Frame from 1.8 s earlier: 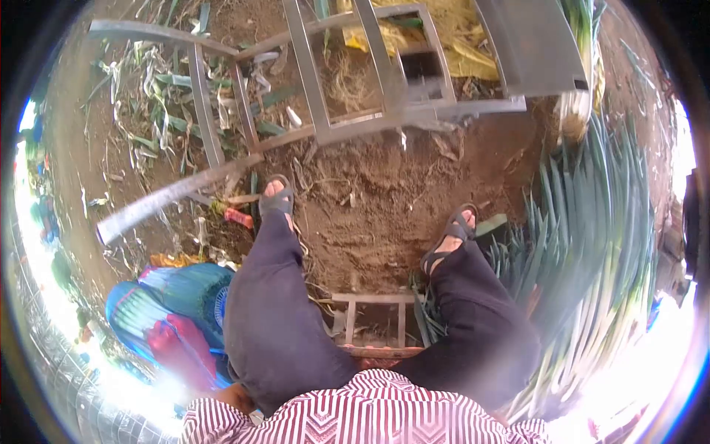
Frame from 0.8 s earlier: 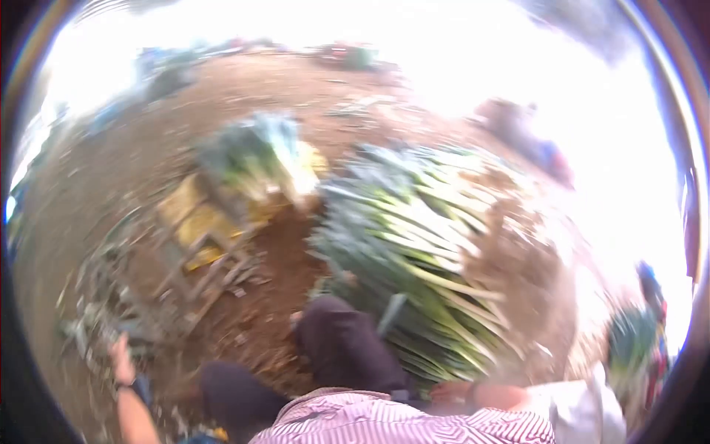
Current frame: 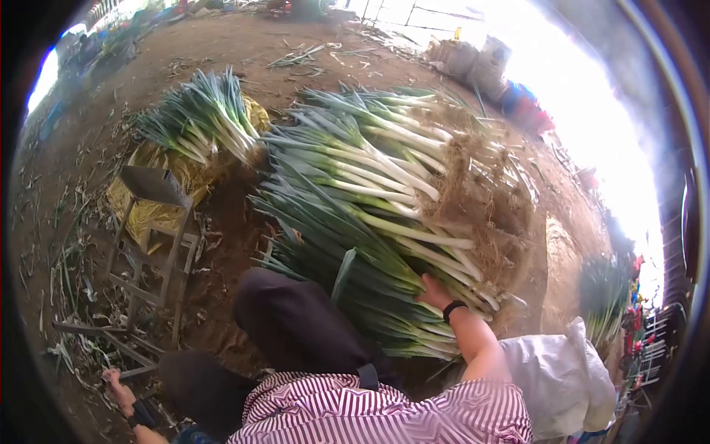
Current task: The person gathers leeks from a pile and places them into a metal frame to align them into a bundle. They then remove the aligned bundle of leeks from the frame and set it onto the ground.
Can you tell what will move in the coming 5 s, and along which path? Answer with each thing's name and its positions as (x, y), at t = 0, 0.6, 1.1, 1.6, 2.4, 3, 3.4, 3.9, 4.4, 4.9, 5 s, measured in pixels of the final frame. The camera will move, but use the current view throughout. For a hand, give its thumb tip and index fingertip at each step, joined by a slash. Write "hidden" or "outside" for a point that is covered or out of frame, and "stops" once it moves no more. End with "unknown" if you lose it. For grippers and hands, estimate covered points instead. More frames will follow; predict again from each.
leek with curved root end and splayed green leaves: (394, 266) (392, 255) (160, 203) (88, 198) (121, 319) (145, 327) (150, 321) (150, 321) (140, 314) (146, 309) (143, 305)
metal bundling frame: (142, 283) (142, 283) (142, 283) (142, 283) (142, 283) (142, 283) (154, 298) (158, 298) (154, 293) stops
left hand: (113, 371)/(113, 371) (118, 399)/(103, 391) (160, 412)/(145, 391) unknown
right hand: (415, 300)/(422, 280) (415, 283)/(423, 273) (261, 273)/(242, 240) (122, 169)/(104, 163) (133, 258)/(130, 260) (139, 221)/(128, 217) (175, 186)/(177, 183) (176, 186)/(181, 183) (175, 188)/(181, 185) (162, 228)/(159, 230) (169, 235)/(167, 236)

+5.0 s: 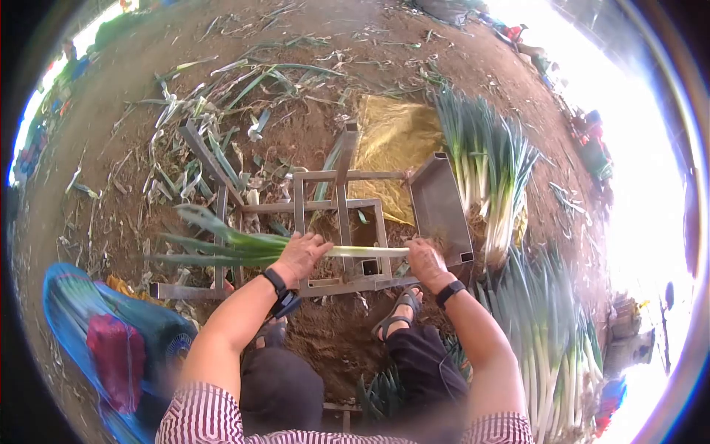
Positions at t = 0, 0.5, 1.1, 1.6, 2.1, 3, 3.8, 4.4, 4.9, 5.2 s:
leek with curved root end and splayed green leaves: (311, 251) (319, 221) (306, 221) stops
straight leek with blue-green leaves: hidden hidden (530, 389) (529, 381) (499, 424) (508, 236) (296, 267) stops
left hand: (317, 256)/(330, 245) (304, 223)/(319, 210) (289, 284)/(294, 273) (334, 341)/(342, 322) (483, 406)/(516, 399) (462, 337)/(647, 248) (273, 268)/(277, 261) (281, 272)/(292, 256) (290, 275)/(301, 260) (290, 277)/(299, 260)
right hand: (413, 253)/(409, 249) (548, 322)/(548, 310) (518, 428)/(519, 424) (528, 417)/(531, 413) outside (601, 373)/(611, 360) (393, 266)/(389, 262) (389, 269)/(386, 264) (405, 273)/(401, 259) (526, 335)/(524, 330)

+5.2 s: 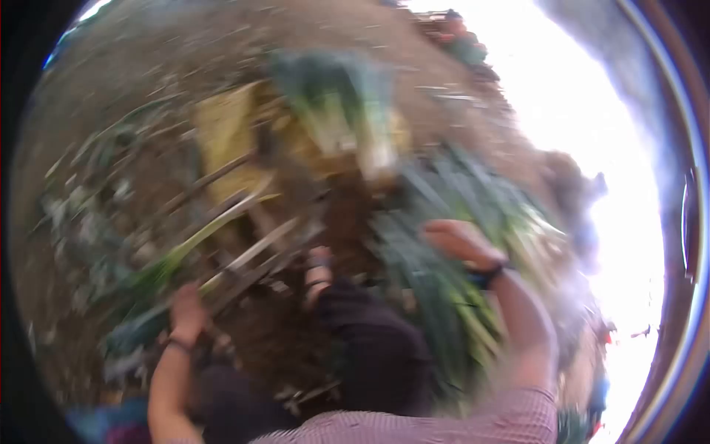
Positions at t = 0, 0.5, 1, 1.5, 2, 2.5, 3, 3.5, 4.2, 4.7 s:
leek with thick, slightly bent white stalk: hidden (493, 248) (499, 262) (512, 294) (445, 312) (436, 314) (436, 314) (436, 314) (436, 314) hidden
long leek with pointed blue-green leaves: hidden hidden hidden hidden (472, 234) (472, 234) (476, 220) (519, 246) (174, 102) (171, 268)
left hand: (196, 303)/(195, 284) (186, 333)/(189, 318) (210, 313)/(212, 295) (282, 341)/(288, 323) (386, 352)/(400, 341) (312, 337)/(320, 324) (302, 321)/(310, 309) (502, 262)/(529, 229) (73, 136)/(102, 86) (147, 279)/(148, 274)
right hand: (428, 238)/(425, 233) (491, 276)/(499, 260) (501, 282)/(504, 278) (511, 337)/(503, 340) (466, 349)/(470, 342) (494, 269)/(496, 267) (515, 252)/(514, 250) (622, 316)/(623, 297) (478, 188)/(477, 169) (275, 213)/(276, 212)

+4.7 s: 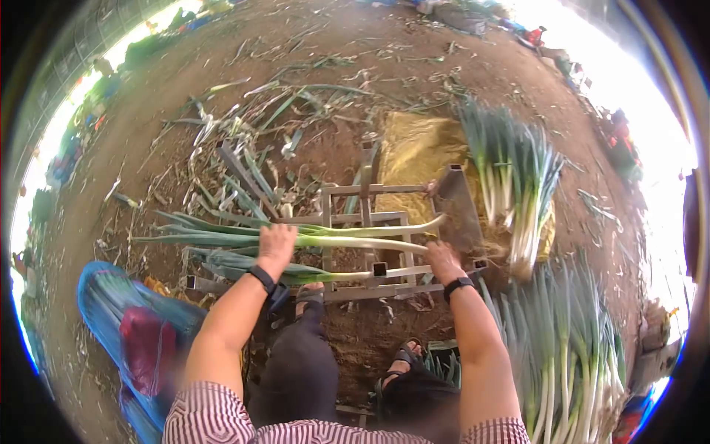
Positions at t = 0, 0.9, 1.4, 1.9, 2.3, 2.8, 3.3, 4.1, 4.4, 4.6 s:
long leek with pointed blue-green leaves: (308, 240) (315, 264) (317, 264) (324, 266) (324, 268) (324, 271) (326, 272) stops
left hand: (287, 236)/(289, 233) (316, 268)/(318, 255) (314, 270)/(323, 254) (328, 278)/(332, 259) (334, 285)/(341, 260) (338, 283)/(351, 262) (351, 279)/(357, 266) (352, 286)/(357, 263) stops
right hand: (431, 252)/(431, 252) (431, 265)/(433, 263) (432, 264)/(434, 263) (433, 263)/(434, 261) (430, 267)/(427, 261) (409, 275)/(407, 259) (404, 269)/(405, 258) (411, 268)/(410, 251) (418, 269)/(417, 252) (420, 269)/(421, 253)

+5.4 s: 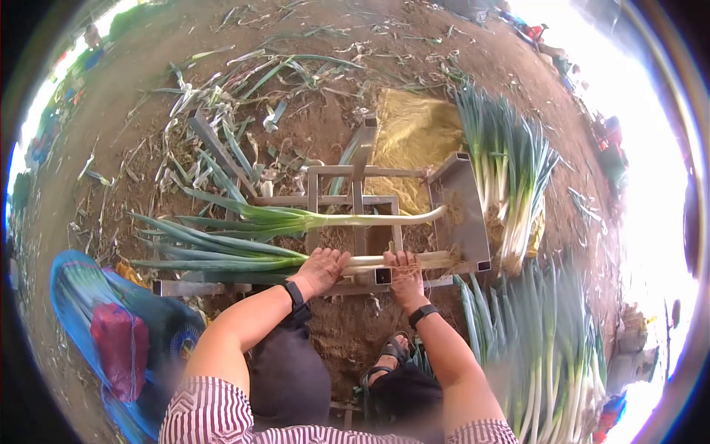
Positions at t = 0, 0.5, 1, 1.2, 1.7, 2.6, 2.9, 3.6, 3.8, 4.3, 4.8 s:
leek with curved root end and splayed green leaves: (313, 220) (317, 220) (316, 223) (343, 196) (541, 205) (466, 272) stops
straight leek with blue-green leaves: (316, 272) (320, 272) (318, 273) (319, 272) (313, 270) (316, 257) (315, 255) (326, 263) (320, 268) stops
leek with thick, slightly bent white stalk: hidden hidden hidden hidden (493, 409) (475, 407) (490, 397) hidden (685, 255) (342, 150) (339, 201)
left hand: (339, 275)/(346, 255) (340, 277)/(346, 255) (338, 271)/(346, 254) (343, 277)/(345, 259) (338, 276)/(346, 253) (329, 275)/(330, 267) (334, 271)/(330, 257) (346, 276)/(349, 253) stops
right hand: (391, 269)/(387, 253) (384, 222)/(379, 210) (381, 228)/(378, 223) (435, 201)/(427, 189) (556, 285)/(558, 277) (463, 442)/(472, 438) outside/(487, 441) unknown

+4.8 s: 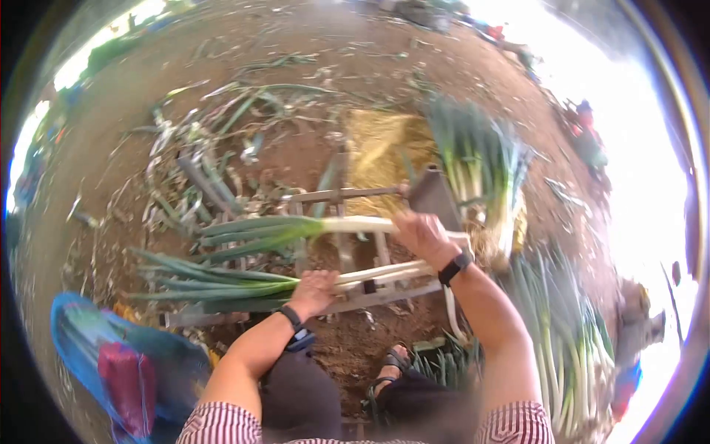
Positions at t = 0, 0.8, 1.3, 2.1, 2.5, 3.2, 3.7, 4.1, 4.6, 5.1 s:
leek with curved root end and splayed green leaves: (448, 294) (448, 294) (448, 246) (523, 159) (495, 202) (495, 202) (495, 202) hidden hidden hidden
leek with thick, slightly bent white stalk: (322, 225) (466, 251) (454, 260) (538, 154) (509, 211) (509, 211) (509, 211) hidden hidden hidden
large leek with broad green leaves: hidden hidden hidden hidden hidden (510, 406) (553, 387) (588, 250) (316, 196) (312, 264)
left hand: (336, 296)/(334, 276) (331, 300)/(333, 275) (327, 300)/(327, 276) (324, 300)/(326, 281) (325, 299)/(327, 281) (319, 294)/(320, 279) (323, 295)/(325, 277) (328, 296)/(334, 272) stops
right hand: (403, 230)/(405, 223) (459, 292)/(465, 295) (452, 306)/(457, 304) (526, 204)/(531, 206) (518, 312)/(517, 306) (510, 427)/(514, 425) (550, 417)/(548, 422) (593, 323)/(584, 318) (358, 216)/(357, 197) (345, 268)/(338, 258)

